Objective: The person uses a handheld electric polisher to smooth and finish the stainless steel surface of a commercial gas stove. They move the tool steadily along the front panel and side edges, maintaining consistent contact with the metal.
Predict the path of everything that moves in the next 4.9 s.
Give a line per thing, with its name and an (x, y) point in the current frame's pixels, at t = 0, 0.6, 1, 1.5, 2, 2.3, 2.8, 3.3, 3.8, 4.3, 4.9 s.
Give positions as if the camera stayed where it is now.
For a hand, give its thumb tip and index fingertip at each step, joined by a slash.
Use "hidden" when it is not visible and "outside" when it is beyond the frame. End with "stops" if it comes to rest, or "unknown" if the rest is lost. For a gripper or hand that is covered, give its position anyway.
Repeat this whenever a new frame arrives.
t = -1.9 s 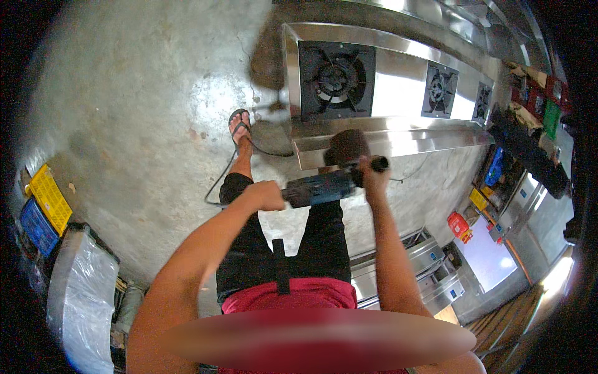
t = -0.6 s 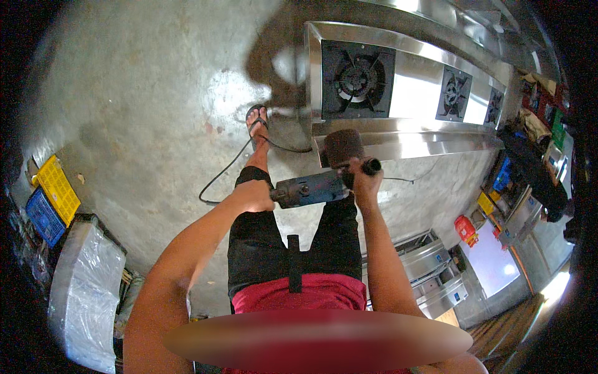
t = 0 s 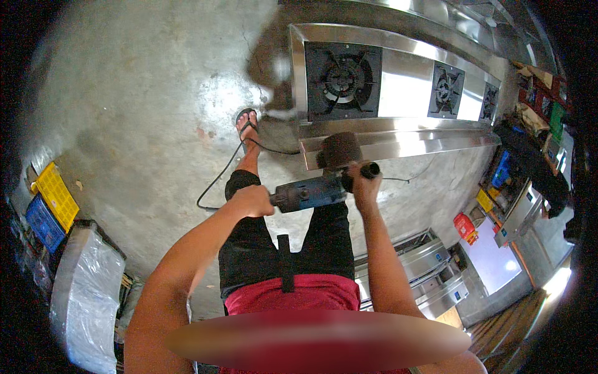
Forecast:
blue corded electric polisher with abrasive drum: (319, 191) (308, 191) (341, 186) (297, 196) (372, 183) (399, 177) (385, 179) (379, 180) (382, 180) (392, 182) (388, 180)
left hand: (267, 211)/(260, 205) (258, 216)/(248, 210) (289, 207)/(280, 201) (249, 220)/(237, 214) (327, 203)/(315, 200) (358, 195)/(347, 194) (342, 199)/(331, 196) (334, 198)/(324, 193) (339, 199)/(327, 194) (348, 199)/(337, 195) (341, 198)/(331, 194)
right hand: (352, 163)/(354, 170) (336, 163)/(341, 168) (372, 156)/(373, 163) (327, 164)/(332, 170) (401, 155)/(401, 161) (424, 150)/(426, 154) (412, 152)/(415, 156) (406, 155)/(409, 158) (409, 156)/(412, 161) (418, 158)/(419, 164) (416, 156)/(416, 162)

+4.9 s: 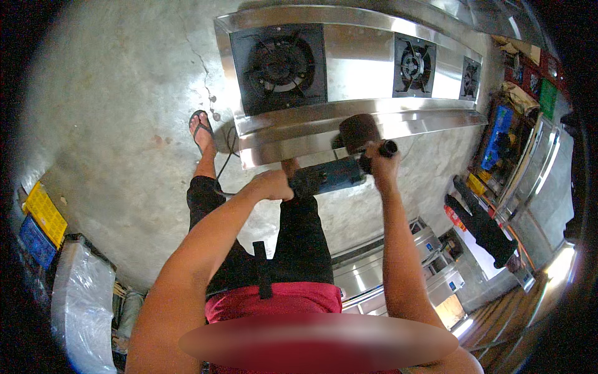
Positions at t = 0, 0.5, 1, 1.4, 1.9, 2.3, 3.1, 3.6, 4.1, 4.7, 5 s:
blue corded electric polisher with abrasive drum: (337, 174) (365, 165) (287, 183) (366, 162) (369, 161) (270, 181) (327, 177) (391, 159) (332, 167) (408, 158) (397, 160)
left hand: (285, 198)/(276, 193) (314, 184)/(309, 179) (234, 209)/(223, 204) (317, 183)/(308, 177) (322, 180)/(313, 174) (224, 208)/(216, 202) (275, 205)/(266, 199) (345, 178)/(337, 173) (285, 193)/(276, 192) (367, 175)/(357, 171) (352, 181)/(342, 175)
right hand: (368, 142)/(370, 150) (399, 137)/(400, 141) (319, 151)/(325, 157) (397, 135)/(399, 140) (400, 134)/(402, 139) (299, 148)/(305, 154) (360, 142)/(362, 149) (417, 132)/(417, 134) (360, 132)/(362, 129) (432, 133)/(431, 134) (424, 138)/(423, 141)

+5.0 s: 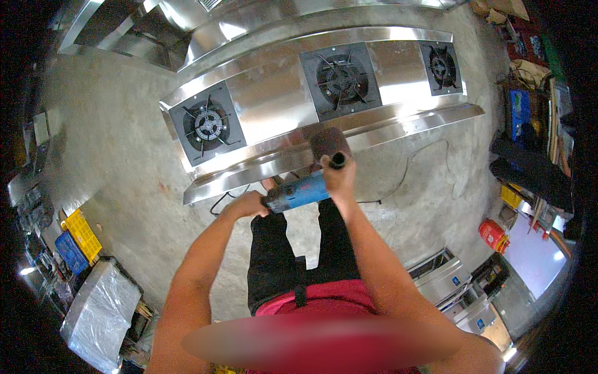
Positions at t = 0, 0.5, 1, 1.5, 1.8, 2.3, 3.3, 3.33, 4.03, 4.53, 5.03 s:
blue corded electric polisher with abrasive drum: (306, 189) (308, 187) (281, 194) (304, 187) (318, 180) (276, 192) (271, 193) (275, 192) (291, 186) (320, 179) (314, 180)
left hand: (264, 215)/(259, 209) (265, 206)/(264, 199) (244, 217)/(243, 212) (263, 207)/(261, 202) (277, 204)/(274, 199) (240, 219)/(239, 215) (237, 221)/(234, 218) (238, 221)/(234, 218) (254, 214)/(250, 211) (279, 208)/(275, 203) (276, 209)/(271, 204)
right hand: (324, 157)/(329, 161) (329, 156)/(338, 159) (295, 167)/(300, 170) (326, 156)/(332, 163) (338, 154)/(344, 160) (296, 163)/(296, 174) (297, 157)/(291, 175) (301, 156)/(294, 174) (323, 147)/(314, 163) (366, 140)/(352, 151) (354, 138)/(343, 151)

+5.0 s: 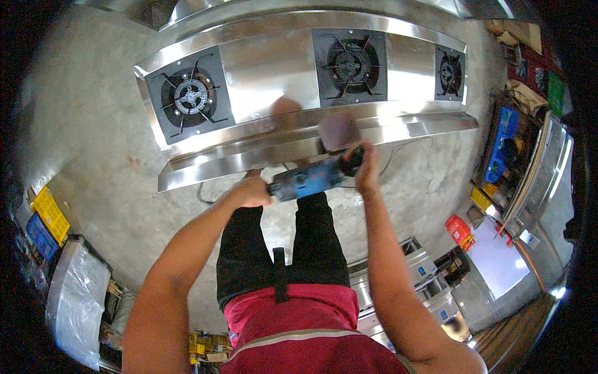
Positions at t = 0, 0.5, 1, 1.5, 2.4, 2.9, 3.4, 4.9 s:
blue corded electric polisher with abrasive drum: (316, 177) (299, 182) (352, 167) (308, 183) (342, 179) (352, 175) (273, 194) (271, 187)
left hand: (267, 203)/(260, 196) (246, 210)/(242, 204) (301, 190)/(292, 187) (255, 207)/(247, 199) (293, 203)/(285, 197) (301, 197)/(293, 193) (223, 221)/(219, 216) (220, 215)/(217, 209)
right hand: (369, 140)/(353, 150) (344, 141)/(330, 156) (406, 131)/(392, 141) (354, 150)/(340, 164) (397, 142)/(381, 154) (407, 137)/(397, 146) (314, 157)/(302, 175) (311, 148)/(302, 155)

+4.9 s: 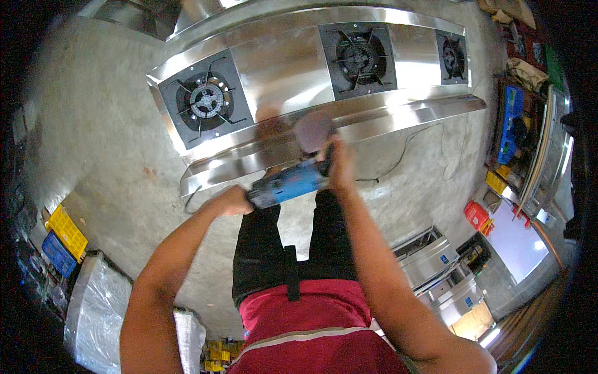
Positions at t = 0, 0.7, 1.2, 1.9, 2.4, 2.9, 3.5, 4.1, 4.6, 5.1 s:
blue corded electric polisher with abrasive drum: (296, 180) (257, 197) (355, 162) (400, 147) (297, 181) (354, 161) (440, 136) (371, 159) (333, 173) (435, 137)
left hand: (247, 214)/(242, 208) (212, 228)/(209, 222) (302, 194)/(292, 190) (354, 174)/(346, 169) (244, 215)/(238, 211) (294, 193)/(288, 189) (403, 157)/(390, 143) (317, 189)/(307, 188) (279, 207)/(271, 203) (397, 160)/(389, 159)
right hand: (334, 137)/(324, 145) (280, 155)/(273, 167) (394, 119)/(382, 133) (440, 111)/(431, 122) (333, 135)/(324, 154) (395, 118)/(380, 134) (472, 103)/(465, 111) (413, 114)/(403, 127) (374, 127)/(363, 143) (466, 102)/(460, 110)

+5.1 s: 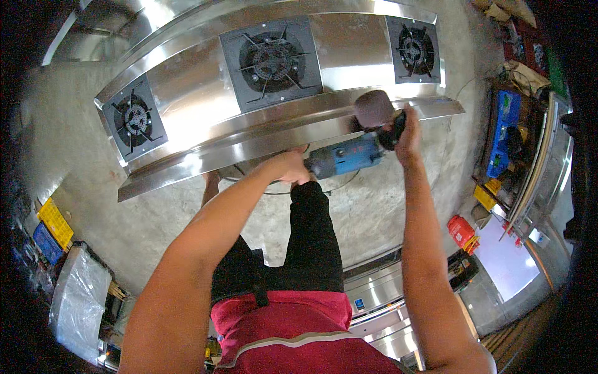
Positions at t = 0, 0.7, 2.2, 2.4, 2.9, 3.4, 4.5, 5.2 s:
blue corded electric polisher with abrasive drum: (353, 153) (256, 186) (285, 175) (224, 192) (200, 199) (364, 154) (181, 201) (296, 166)
left hand: (301, 181)/(293, 180) (215, 210)/(210, 205) (236, 197)/(229, 194) (183, 212)/(180, 206) (165, 219)/(165, 212) (308, 176)/(297, 172) (148, 225)/(145, 221) (250, 191)/(243, 189)
right hand: (408, 104)/(397, 116) (299, 140)/(289, 157) (339, 131)/(325, 146) (254, 151)/(245, 164) (223, 162)/(218, 179) (421, 114)/(409, 125) (195, 164)/(192, 180) (348, 112)/(336, 130)

